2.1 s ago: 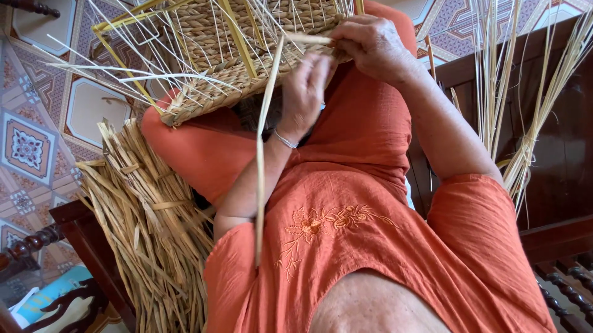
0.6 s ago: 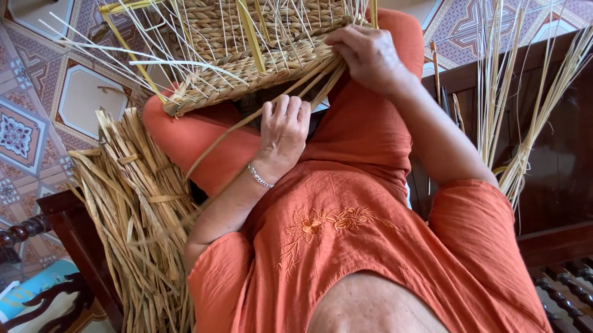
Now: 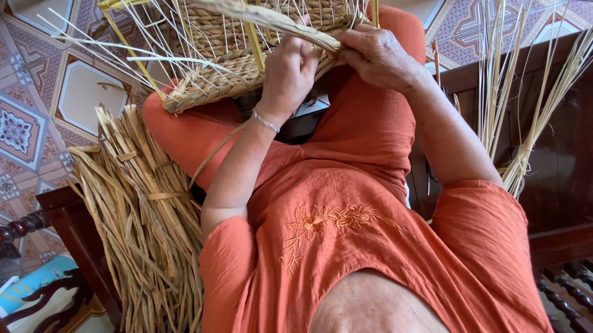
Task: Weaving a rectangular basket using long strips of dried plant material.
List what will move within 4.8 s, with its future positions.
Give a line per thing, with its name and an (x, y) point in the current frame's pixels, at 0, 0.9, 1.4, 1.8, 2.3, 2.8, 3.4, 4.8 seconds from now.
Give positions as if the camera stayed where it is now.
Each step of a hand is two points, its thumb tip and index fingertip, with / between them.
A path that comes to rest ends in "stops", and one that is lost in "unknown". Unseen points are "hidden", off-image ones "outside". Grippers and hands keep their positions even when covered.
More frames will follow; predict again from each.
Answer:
rectangular woven basket: (252, 43) (256, 38) (257, 39) (257, 40) (257, 43) (261, 45) (269, 47) (271, 48)
left hand: (318, 49)/(310, 36) (280, 79)/(274, 63) (294, 81)/(282, 70) (304, 85)/(301, 79) (303, 57)/(293, 43) (323, 83)/(317, 70) (285, 65)/(277, 65) (80, 145)/(107, 155)
right hand: (340, 54)/(337, 43) (327, 54)/(330, 50) (322, 38)/(333, 18) (324, 47)/(317, 38) (324, 49)/(322, 46) (316, 53)/(313, 48) (320, 52)/(327, 53) (350, 72)/(347, 70)

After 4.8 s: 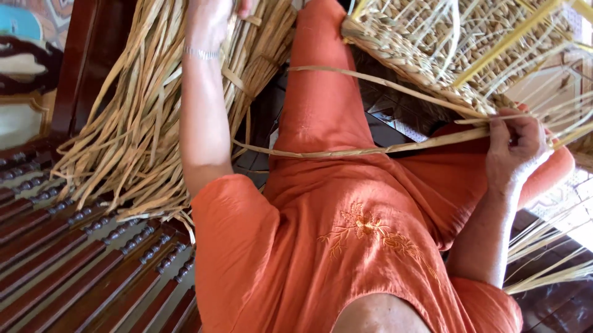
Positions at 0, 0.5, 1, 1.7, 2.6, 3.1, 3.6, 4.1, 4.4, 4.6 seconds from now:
rectangular woven basket: (459, 48) (492, 65) (484, 57) (497, 58) (498, 52) (500, 58) (492, 56) (502, 58) (490, 55) (490, 53)
long dried plant strip: hidden (369, 92) (386, 67) (389, 59) (363, 111) (400, 123) (393, 122) (369, 90) (431, 27) (449, 8)
left hand: outside (502, 119)/(514, 107) (497, 103)/(509, 101) (444, 82)/(454, 77) (482, 95)/(477, 100) (443, 86)/(460, 72) (436, 85)/(432, 83) (416, 104)/(422, 97) (485, 85)/(497, 84) (465, 91)/(478, 86)
right hand: (498, 128)/(499, 125) (516, 124)/(524, 129) (518, 112)/(525, 118) (516, 102)/(519, 91) (511, 96)/(516, 88) (492, 100)/(499, 99) (512, 89)/(507, 98) (501, 95)/(503, 87) (484, 101)/(492, 96) (490, 102)/(500, 92)

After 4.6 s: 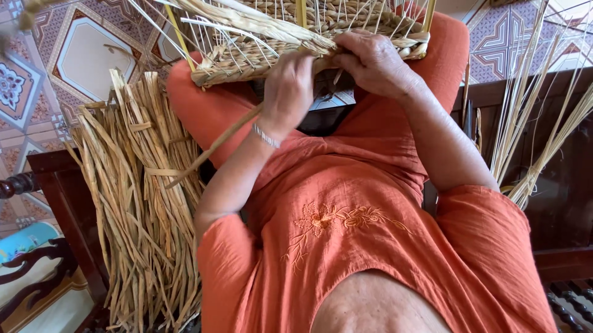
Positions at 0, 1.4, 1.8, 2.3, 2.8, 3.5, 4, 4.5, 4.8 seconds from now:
long dried plant strip: (241, 20) (223, 62) (230, 116) (216, 88) (209, 91) (205, 83) (213, 99) (222, 121) (221, 125)
left hand: (313, 63)/(315, 55) (286, 48)/(286, 37) (306, 81)/(309, 72) (296, 97)/(297, 77) (305, 52)/(294, 25) (306, 13)/(298, 7) (277, 46)/(274, 30) (268, 68)/(274, 70) (283, 88)/(280, 82)
right hand: (337, 58)/(337, 45) (320, 44)/(334, 51) (328, 36)/(334, 48) (332, 30)/(330, 8) (321, 40)/(323, 31) (311, 44)/(321, 44) (318, 42)/(318, 21) (312, 38)/(316, 22) (317, 31)/(323, 30)

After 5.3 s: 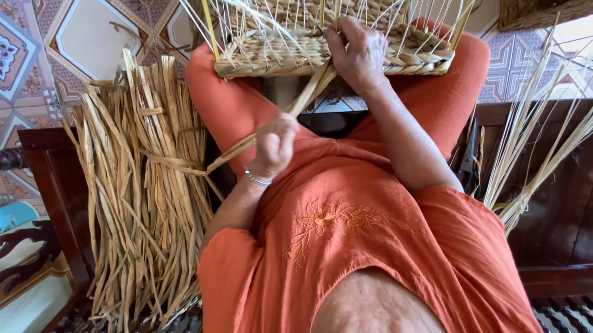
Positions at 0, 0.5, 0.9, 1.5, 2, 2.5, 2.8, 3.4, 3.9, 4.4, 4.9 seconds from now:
rectangular woven basket: (332, 28) (333, 32) (333, 29) (333, 29) (338, 33) (339, 35) (341, 37) (346, 36) (341, 30) (338, 39) (344, 40)
long dried plant strip: (243, 144) (238, 144) (225, 99) (221, 61) (226, 112) (214, 88) (219, 63) (223, 102) (247, 148) (264, 140) hidden
left hand: (287, 119)/(290, 123) (293, 111)/(285, 106) (265, 73)/(265, 69) (309, 55)/(302, 52) (323, 104)/(324, 85) (278, 71)/(282, 63) (308, 117)/(298, 86) (297, 76)/(303, 62) (285, 79)/(295, 78) (262, 73)/(263, 64) (295, 105)/(276, 81)
right hand: (330, 30)/(338, 35) (328, 41)/(338, 39) (324, 62)/(317, 41) (329, 63)/(330, 50) (318, 52)/(318, 55) (317, 46)/(320, 45) (326, 46)/(320, 22) (322, 62)/(320, 54) (309, 57)/(306, 49) (302, 67)/(305, 63) (303, 48)/(301, 42)

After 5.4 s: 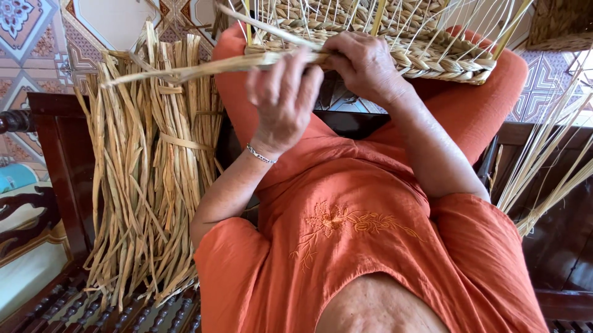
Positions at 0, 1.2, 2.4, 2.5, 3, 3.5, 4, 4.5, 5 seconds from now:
rectangular woven basket: (378, 28) (382, 30) (385, 26) (383, 21) (380, 9) (407, 22) (419, 26) (420, 22) (420, 20)
left hand: (310, 70)/(311, 63) (284, 71)/(283, 48) (290, 68)/(270, 58) (289, 66)/(269, 57) (284, 52)/(268, 47) (312, 67)/(298, 64) (317, 94)/(308, 85) (327, 86)/(318, 76) (350, 52)/(340, 44)
right hand: (325, 58)/(327, 49) (325, 57)/(322, 52) (330, 33)/(336, 24) (355, 37)/(359, 19) (502, 33)/(515, 21) (507, 22)/(522, 10) (363, 31)/(366, 29) (352, 55)/(352, 42) (362, 59)/(364, 46)

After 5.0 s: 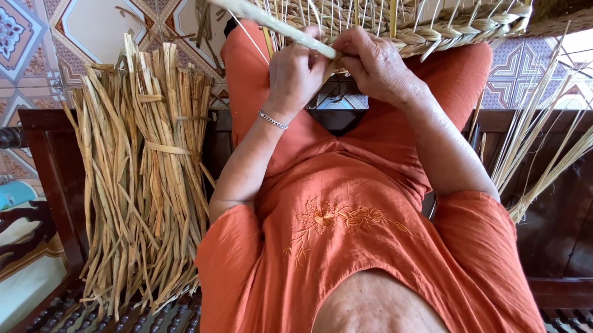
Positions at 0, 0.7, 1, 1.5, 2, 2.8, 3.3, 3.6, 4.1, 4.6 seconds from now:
rectangular woven basket: (394, 19) (395, 20) (396, 19) (393, 20) (394, 19) (394, 25) (399, 22) (396, 22) (389, 25) (385, 28)
left hand: (329, 53)/(319, 46) (294, 75)/(283, 51) (299, 86)/(284, 69) (293, 76)/(292, 63) (316, 50)/(307, 42) (287, 84)/(279, 77) (298, 100)/(280, 82) (275, 87)/(268, 84) (294, 54)/(286, 50) (276, 75)/(265, 63)
right hand: (341, 59)/(342, 46) (331, 64)/(326, 54) (326, 41)/(334, 32) (322, 60)/(317, 45) (328, 49)/(328, 43) (320, 68)/(316, 59) (319, 44)/(318, 22) (313, 57)/(307, 50) (313, 59)/(308, 53) (298, 72)/(297, 66)

